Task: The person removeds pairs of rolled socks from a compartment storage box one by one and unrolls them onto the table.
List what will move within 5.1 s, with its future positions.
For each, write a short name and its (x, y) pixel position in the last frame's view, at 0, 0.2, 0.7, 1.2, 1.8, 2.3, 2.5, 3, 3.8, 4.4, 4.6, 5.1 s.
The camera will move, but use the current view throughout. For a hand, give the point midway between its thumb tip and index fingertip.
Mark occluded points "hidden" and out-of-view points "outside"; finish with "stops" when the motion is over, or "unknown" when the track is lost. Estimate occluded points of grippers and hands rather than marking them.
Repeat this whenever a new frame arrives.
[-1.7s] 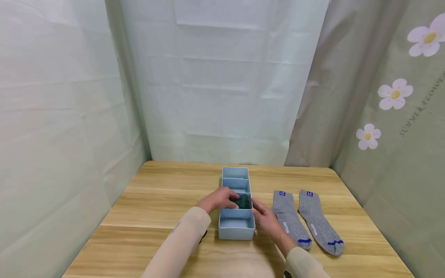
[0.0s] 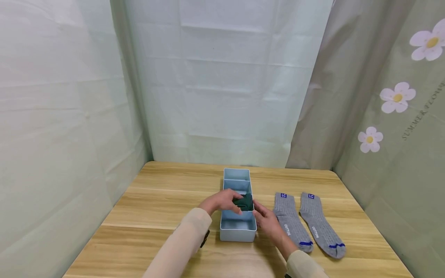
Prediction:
dark green sock with yellow marks: (244, 202) (245, 202) (241, 197) (237, 197) (239, 192) (238, 188) (237, 189) (228, 193) (199, 203) (192, 215) (194, 216) (196, 217)
left hand: (236, 207) (235, 203) (234, 194) (234, 194) (232, 186) (229, 183) (229, 186) (218, 196) (188, 206) (185, 216) stops
right hand: (245, 206) (245, 206) (246, 206) (233, 192) (237, 186) (236, 191) (237, 191) (225, 196) (212, 204) (191, 222) (190, 226) (183, 237)

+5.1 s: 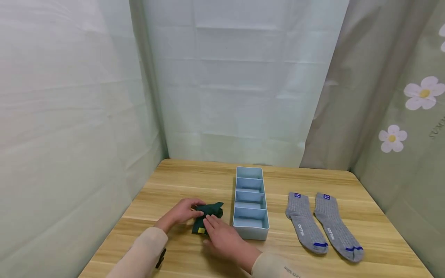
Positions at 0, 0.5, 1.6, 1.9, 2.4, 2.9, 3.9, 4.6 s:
left hand: (197, 210) (196, 208) (198, 209) (196, 205) (196, 202) (196, 201) (194, 195) (196, 193)

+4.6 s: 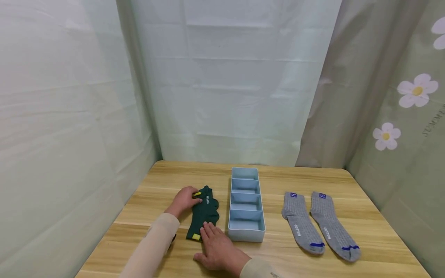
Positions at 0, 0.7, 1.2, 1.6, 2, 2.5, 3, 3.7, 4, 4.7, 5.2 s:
dark green sock with yellow marks: (204, 211) (203, 209) (203, 209) (203, 209) (202, 209) (202, 209) (203, 210) (203, 209) (201, 210) (195, 209) (192, 207)
left hand: (191, 196) (189, 191) (184, 183) (187, 187) (188, 185) (189, 191) (195, 193) (194, 191) (190, 192) (173, 199) (165, 204)

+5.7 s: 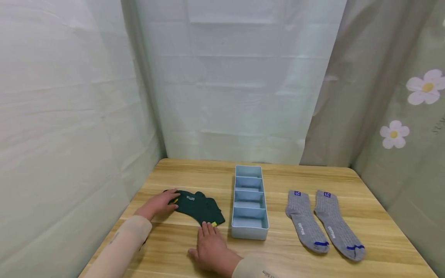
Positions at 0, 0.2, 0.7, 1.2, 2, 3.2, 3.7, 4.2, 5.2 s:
dark green sock with yellow marks: hidden hidden hidden (195, 194) (192, 195) (169, 231) (183, 238) (189, 239) (195, 235)
left hand: (170, 201) (169, 204) (166, 207) (165, 211) (165, 218) (177, 204) (176, 211) (191, 205) (189, 198)
right hand: (186, 240) (188, 237) (194, 226) (198, 219) (200, 213) (172, 239) (187, 235) (188, 239) (196, 239)

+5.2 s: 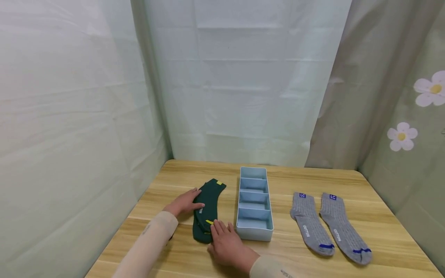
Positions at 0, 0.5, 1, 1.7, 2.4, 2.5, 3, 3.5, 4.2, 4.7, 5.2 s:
dark green sock with yellow marks: (208, 205) (208, 205) (208, 205) (208, 204) (207, 205) (207, 205) (207, 204) (206, 204) (189, 198) (185, 195) (182, 202)
left hand: (194, 199) (189, 195) (191, 196) (191, 195) (194, 191) (193, 191) (192, 189) (191, 191) (166, 191) (180, 196) (177, 211)

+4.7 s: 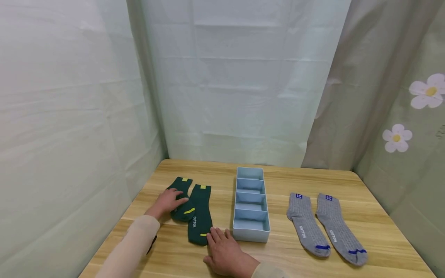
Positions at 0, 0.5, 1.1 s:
dark green sock with yellow marks: (181, 196) (177, 203) (175, 206)
left hand: (176, 197) (172, 212) (173, 223)

